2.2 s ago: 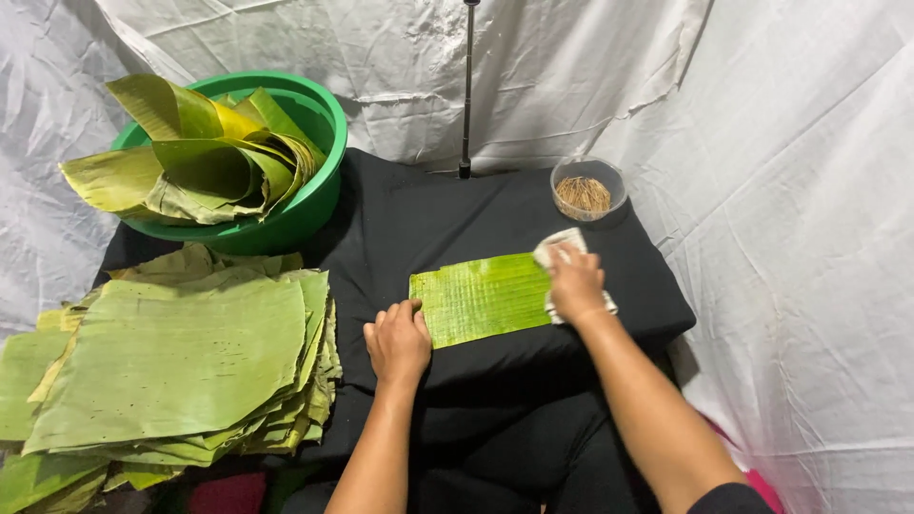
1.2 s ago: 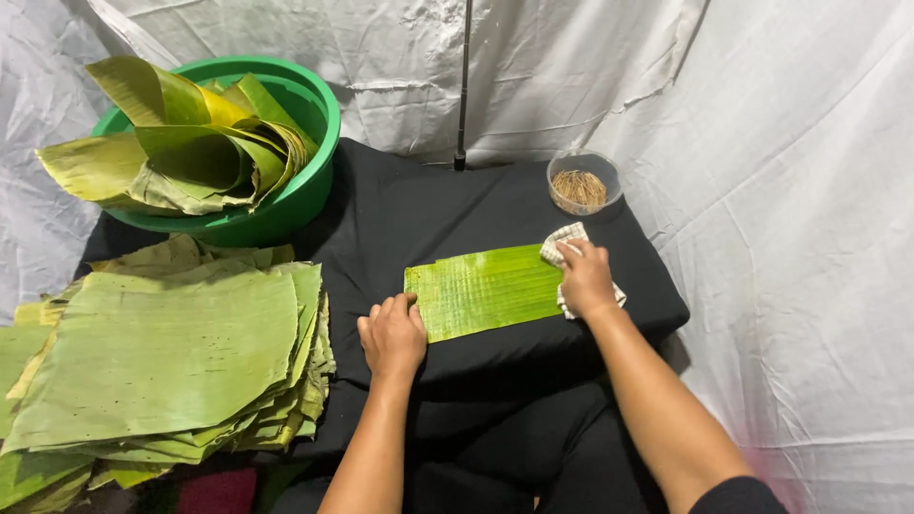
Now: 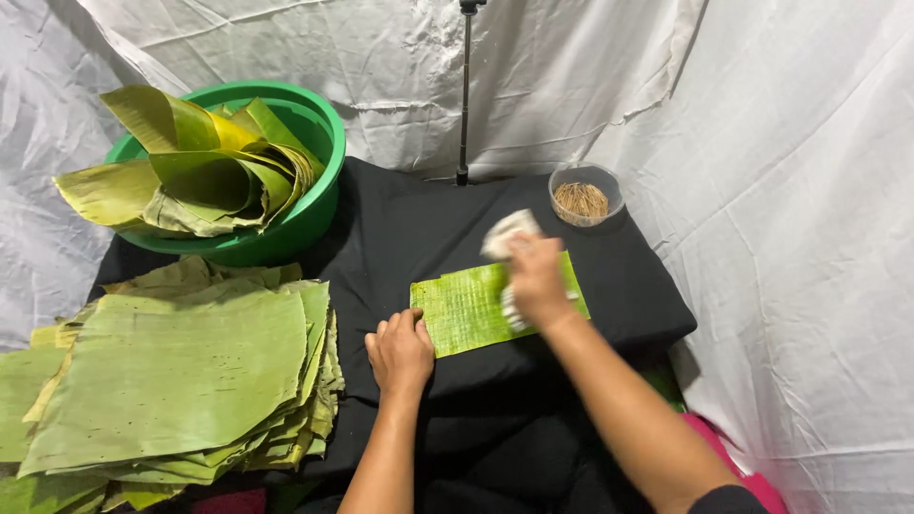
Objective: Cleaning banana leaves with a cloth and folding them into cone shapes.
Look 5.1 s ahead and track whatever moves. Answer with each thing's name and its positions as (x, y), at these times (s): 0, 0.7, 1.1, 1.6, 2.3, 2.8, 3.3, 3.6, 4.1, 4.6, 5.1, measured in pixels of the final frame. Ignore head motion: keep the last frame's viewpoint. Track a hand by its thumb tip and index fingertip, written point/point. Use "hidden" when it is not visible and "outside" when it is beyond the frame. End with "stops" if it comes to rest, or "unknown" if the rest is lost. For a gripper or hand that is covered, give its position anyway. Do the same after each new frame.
white checkered cloth: (516, 263) (582, 278) (437, 324) (598, 280) (630, 280) stops
glossy bright green banana leaf: (491, 304) (494, 308) (503, 302) (495, 303) (500, 304) (504, 305) (505, 299) (505, 323) (522, 324) (518, 388) (532, 370)
left hand: (421, 324)/(419, 317) (417, 327)/(418, 320) (415, 326)/(411, 320) (416, 326)/(416, 317) (420, 327)/(410, 304) (418, 329)/(420, 324) (401, 332)/(410, 318) (417, 349)/(433, 339) (469, 330)/(465, 328) (514, 341)/(518, 343) (507, 405)/(521, 373)
right hand: (513, 260)/(501, 249) (576, 276)/(564, 262) (441, 317)/(421, 303) (591, 274)/(583, 262) (566, 286)/(581, 247) (568, 276)/(571, 264) (621, 303)/(596, 275) (576, 297)/(592, 264) (567, 293)/(556, 293) (545, 330)/(527, 348) (548, 308)/(537, 326)

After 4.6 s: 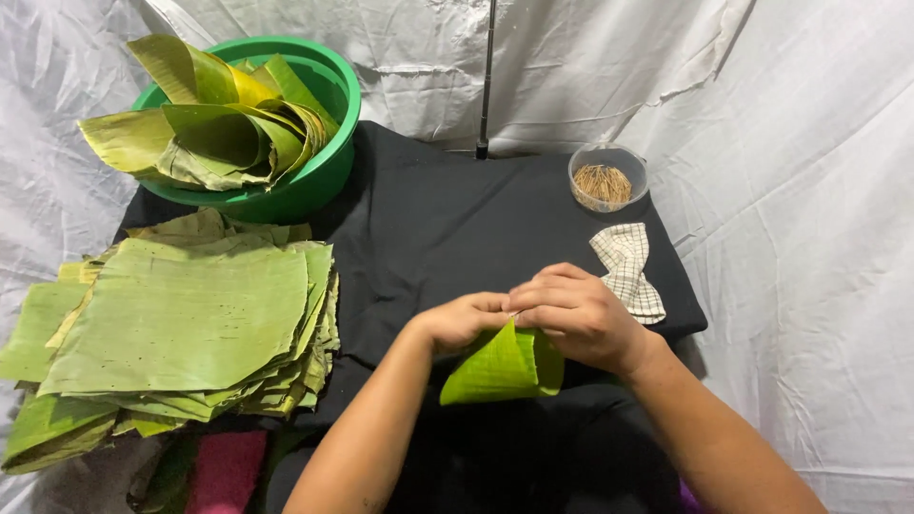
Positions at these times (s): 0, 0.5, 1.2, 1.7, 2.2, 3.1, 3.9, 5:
glossy bright green banana leaf: (507, 364) (521, 347) (524, 349) (514, 318) (516, 314) (513, 310) (527, 281) (536, 162)
left hand: (512, 318)/(516, 321) (492, 379)/(514, 350) (500, 434)/(514, 405) (488, 365)/(510, 369) (522, 378)/(516, 352) (481, 335)/(513, 328) (507, 316)/(529, 311) (529, 180)/(535, 177)
right hand: (535, 307)/(516, 323) (543, 286)/(531, 303) (527, 285)/(526, 262) (494, 368)/(515, 315) (506, 338)/(509, 315) (530, 335)/(575, 288) (525, 332)/(544, 298) (612, 166)/(603, 168)

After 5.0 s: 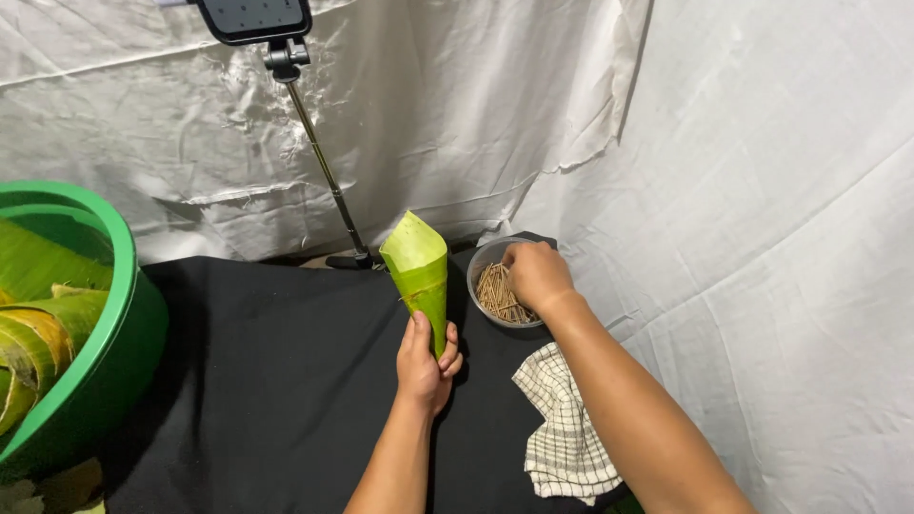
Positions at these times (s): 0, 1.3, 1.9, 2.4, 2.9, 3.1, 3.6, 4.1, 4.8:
glossy bright green banana leaf: (421, 281) (426, 279) (424, 275) (426, 274) (436, 272) (437, 272) (447, 273) (453, 276) (453, 276)
wooden toothpick: hidden hidden hidden (511, 267) (462, 326) (462, 325) (464, 329) (471, 330) (473, 330)
left hand: (414, 313)/(426, 295) (417, 311)/(432, 292) (415, 307)/(432, 290) (416, 308)/(433, 289) (426, 311)/(441, 289) (430, 313)/(443, 289) (438, 316)/(451, 292) stops
right hand: (515, 268)/(507, 268) (508, 268)/(515, 270) (509, 250)/(512, 260) (522, 275)/(509, 265) (478, 337)/(471, 333) (478, 333)/(472, 333) (470, 331)/(466, 329) (484, 332)/(481, 331) (489, 336)/(488, 328)

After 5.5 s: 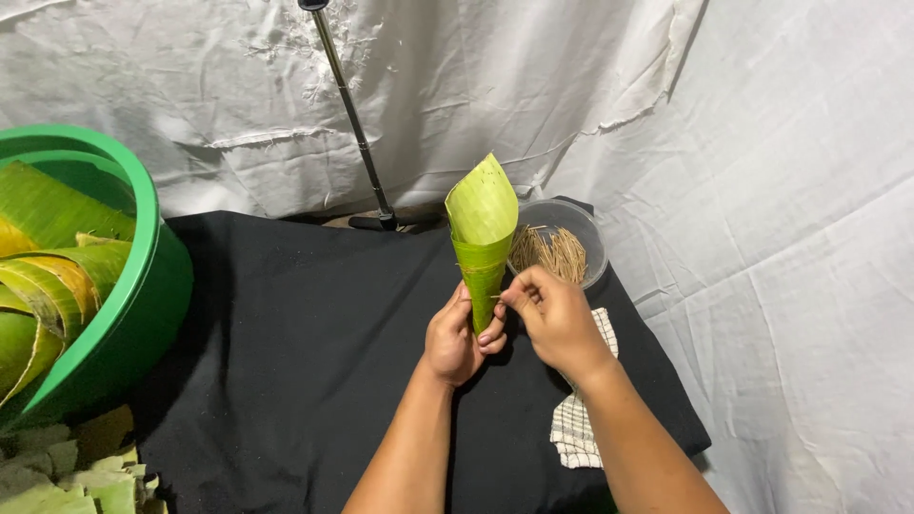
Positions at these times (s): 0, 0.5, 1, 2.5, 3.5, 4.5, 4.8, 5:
glossy bright green banana leaf: (483, 243) (486, 247) (492, 247) (297, 482) outside outside outside outside
wooden toothpick: (493, 297) (463, 300) (469, 301) outside hidden hidden hidden hidden
left hand: (466, 289)/(489, 266) (467, 288)/(491, 265) (431, 283)/(489, 269) outside outside outside outside outside
right hand: (503, 293)/(510, 304) (495, 305)/(501, 307) (493, 297)/(511, 292) outside outside outside outside outside

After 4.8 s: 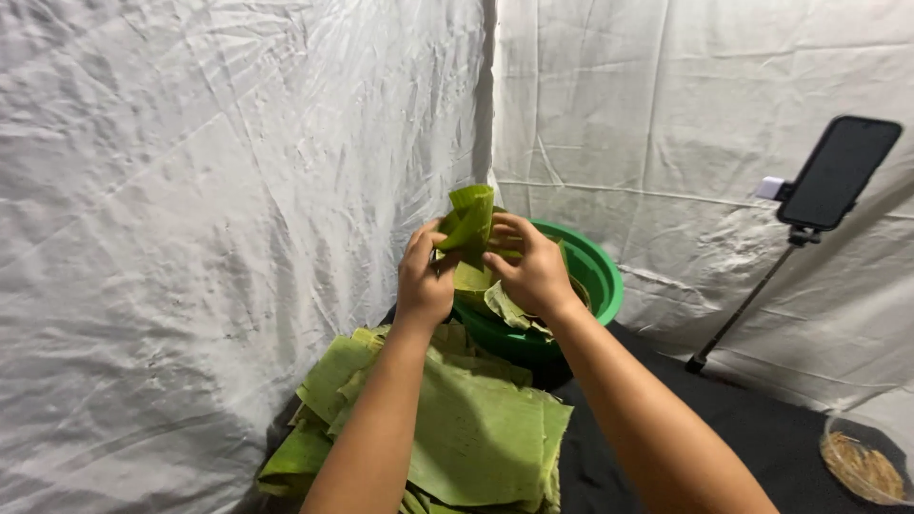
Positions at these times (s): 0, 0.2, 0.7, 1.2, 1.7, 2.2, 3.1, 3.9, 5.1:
glossy bright green banana leaf: (468, 224) (474, 236) (477, 266) (457, 275) stops
pale green banana leaf with dark specks: (457, 428) (457, 428) (457, 428) (457, 428) (441, 423) (439, 428) outside outside outside
left hand: (456, 248)/(448, 243) (461, 259)/(457, 254) (453, 288)/(461, 283) (402, 326)/(393, 318) (383, 388)/(366, 379) (367, 379)/(360, 386) (604, 476)/(606, 469) (626, 506)/(621, 500) (630, 512)/(622, 505)
right hand: (484, 259)/(498, 215) (480, 264)/(505, 203) (478, 278)/(475, 244) (515, 331)/(523, 318) (510, 455)/(531, 413) (520, 453)/(541, 415) (815, 503)/(813, 502) outside outside

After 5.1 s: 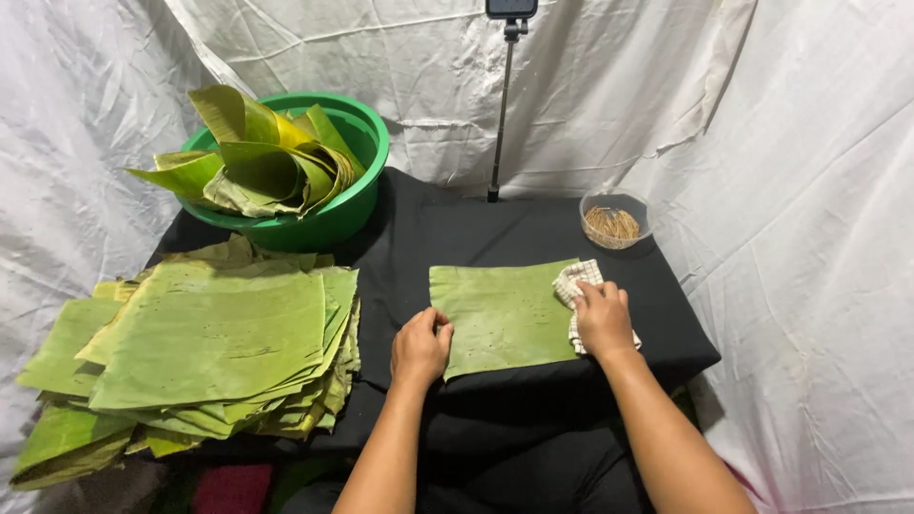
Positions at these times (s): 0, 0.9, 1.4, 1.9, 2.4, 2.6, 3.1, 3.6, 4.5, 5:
white checkered cloth: (586, 303) (495, 293) (573, 263) (495, 328) (600, 318) (613, 271) (511, 296) (576, 274) (606, 325) (527, 276)
pale green banana leaf with dark specks: (511, 316) (532, 312) (517, 313) (529, 313) (519, 313) (519, 311) (533, 309) (521, 313) (518, 310) (509, 314)
right hand: (574, 300)/(578, 285) (476, 292)/(486, 274) (573, 252)/(574, 235) (485, 321)/(484, 307) (599, 303)/(600, 292) (621, 260)/(621, 243) (505, 287)/(499, 276) (574, 264)/(570, 250) (602, 315)/(595, 297) (539, 277)/(507, 265)

